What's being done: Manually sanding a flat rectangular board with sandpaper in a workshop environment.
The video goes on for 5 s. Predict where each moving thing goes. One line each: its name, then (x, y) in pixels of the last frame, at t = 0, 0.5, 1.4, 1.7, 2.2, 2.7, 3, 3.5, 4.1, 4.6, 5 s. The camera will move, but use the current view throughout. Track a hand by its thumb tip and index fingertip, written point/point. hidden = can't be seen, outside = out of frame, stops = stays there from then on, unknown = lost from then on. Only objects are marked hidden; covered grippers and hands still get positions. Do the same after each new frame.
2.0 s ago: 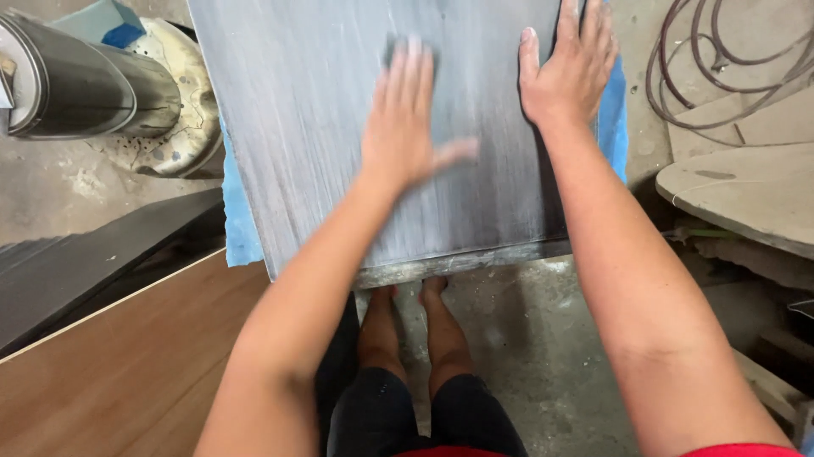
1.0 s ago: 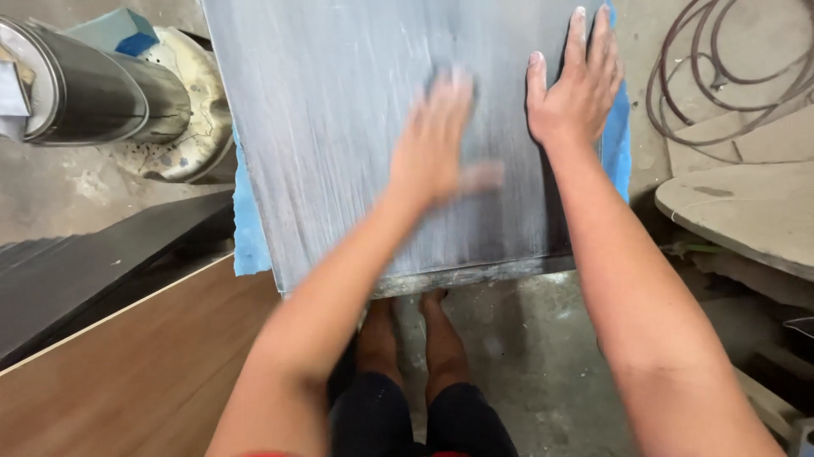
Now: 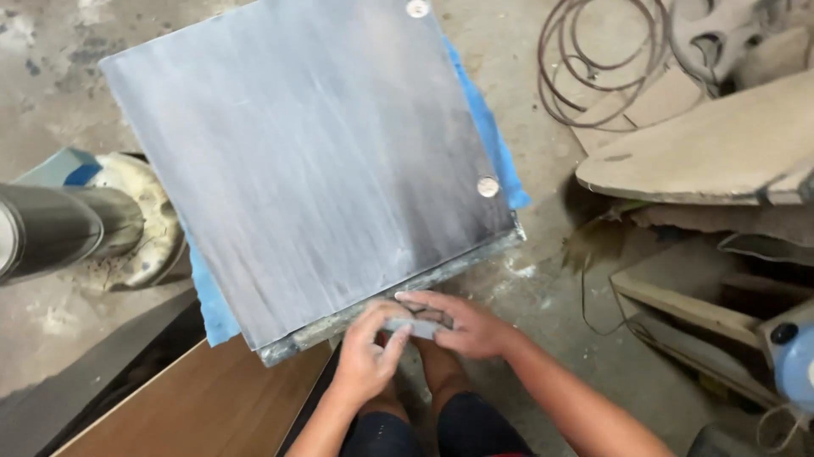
folded gray sandpaper: (412, 328) (436, 231) (392, 177) (421, 264) (399, 229) (364, 153) (416, 262) (391, 207) (351, 99) (346, 96) (409, 207)
left hand: (408, 324)/(411, 323) (277, 225)/(232, 195) stops
right hand: (431, 334)/(401, 298) (418, 290)/(421, 238) (364, 236)/(378, 168) (396, 318)/(402, 248) (374, 285)/(387, 220) (329, 200)/(358, 141) (389, 322)/(406, 254) (362, 265)/(382, 199) (321, 164)/(345, 96) (316, 156)/(333, 90) (387, 264)/(397, 208)

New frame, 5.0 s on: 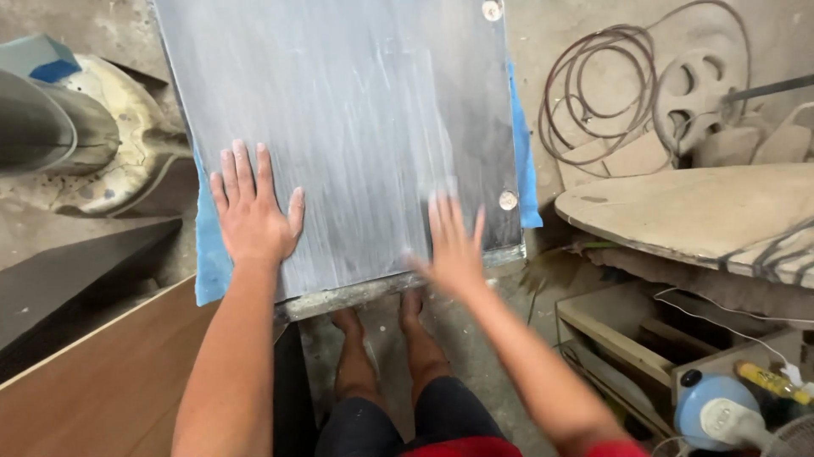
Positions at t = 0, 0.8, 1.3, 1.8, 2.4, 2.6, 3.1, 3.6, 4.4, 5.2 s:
folded gray sandpaper: (441, 206) (448, 239) (458, 252) (450, 161) (453, 165) (448, 130) (469, 241) (474, 230) (457, 131) (483, 244)
right hand: (405, 255)/(429, 203) (417, 287)/(440, 229) (421, 295)/(450, 236) (402, 204)/(442, 145) (404, 204)/(445, 146) (399, 172)/(441, 114) (432, 290)/(463, 233) (436, 274)/(468, 220) (404, 181)/(449, 123) (453, 290)/(480, 241)

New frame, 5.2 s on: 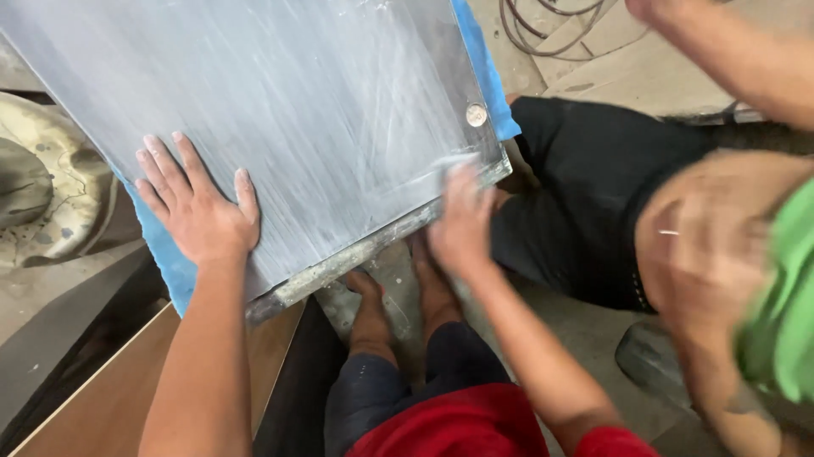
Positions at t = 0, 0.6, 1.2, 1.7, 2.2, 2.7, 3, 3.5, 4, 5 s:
folded gray sandpaper: (459, 175) (483, 160) (473, 148) (488, 177) (478, 151) (488, 174) (487, 172) (477, 155) (488, 175) (471, 187)
right hand: (441, 231)/(455, 172) (434, 203)/(484, 147) (438, 202)/(469, 133) (459, 227)/(482, 162) (450, 211)/(472, 139) (490, 221)/(482, 172) (490, 218)/(481, 168) (470, 193)/(472, 142) (465, 236)/(483, 161) (447, 244)/(464, 169)

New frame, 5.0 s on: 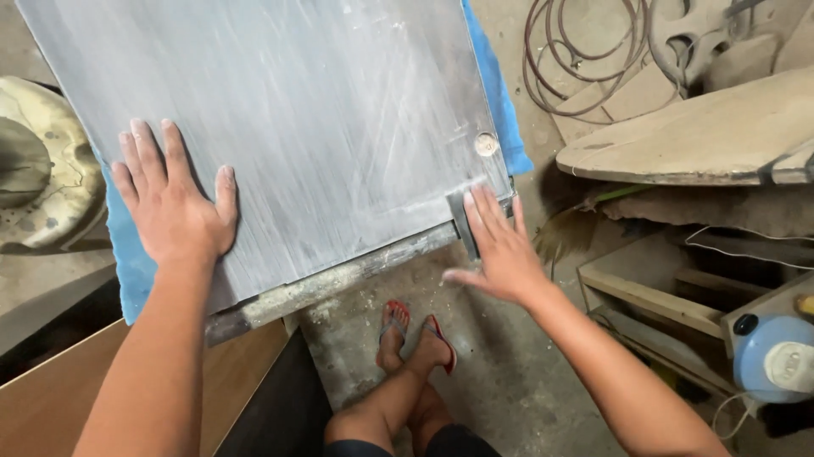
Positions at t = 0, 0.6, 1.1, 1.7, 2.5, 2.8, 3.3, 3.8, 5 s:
folded gray sandpaper: (473, 215) (439, 115) (435, 88) (477, 213) (490, 178) (495, 182) (503, 182) (491, 176) (500, 181)
right hand: (440, 276)/(467, 194) (402, 181)/(428, 98) (401, 153)/(425, 75) (490, 247)/(467, 213) (459, 240)/(478, 168) (460, 242)/(482, 168) (461, 242)/(489, 168) (451, 244)/(477, 165) (475, 270)/(492, 188)

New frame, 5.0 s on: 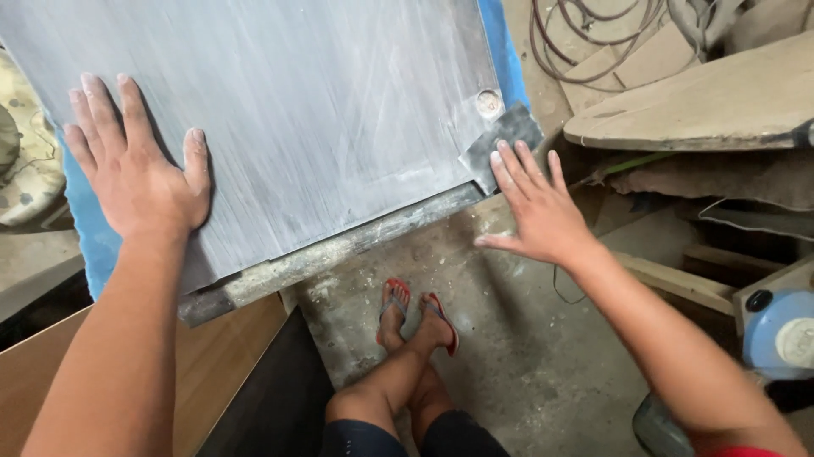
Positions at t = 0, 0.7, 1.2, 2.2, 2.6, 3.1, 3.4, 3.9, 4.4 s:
folded gray sandpaper: (501, 146) (486, 114) (493, 156) (483, 133) (486, 163) (469, 125) (489, 168) (494, 152) (476, 144)
right hand: (473, 244)/(492, 154) (452, 213)/(469, 117) (460, 239)/(483, 151) (457, 224)/(480, 127) (458, 240)/(480, 153) (441, 215)/(468, 127) (456, 236)/(482, 155) (452, 219)/(490, 135) (435, 222)/(473, 136)

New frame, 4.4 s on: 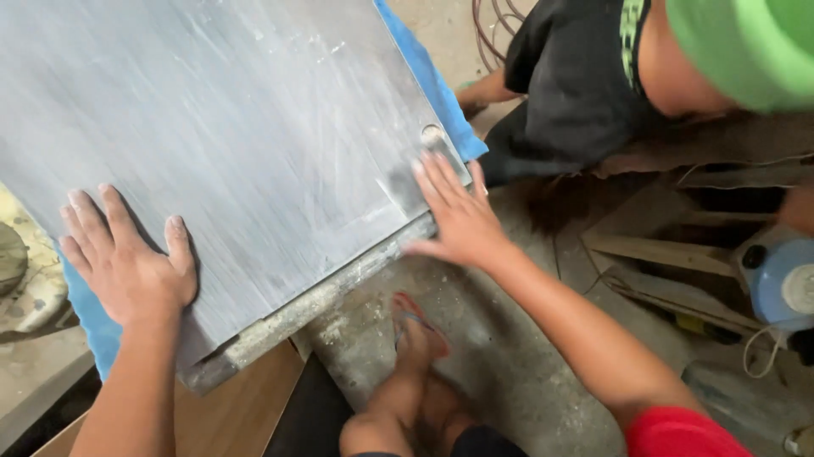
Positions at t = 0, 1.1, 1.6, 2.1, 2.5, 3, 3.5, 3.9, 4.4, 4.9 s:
folded gray sandpaper: (425, 178) (467, 258) (563, 337) (628, 325) (574, 254) (453, 194) (446, 216) (428, 203) (431, 209) (456, 213)
right hand: (404, 255)/(421, 171) (481, 269)/(476, 252) (565, 345)/(570, 324) (636, 323)/(630, 314) (589, 265)/(586, 244) (473, 218)/(465, 191) (431, 256)/(426, 197) (415, 251)/(413, 190) (414, 255)/(413, 193) (469, 241)/(448, 213)

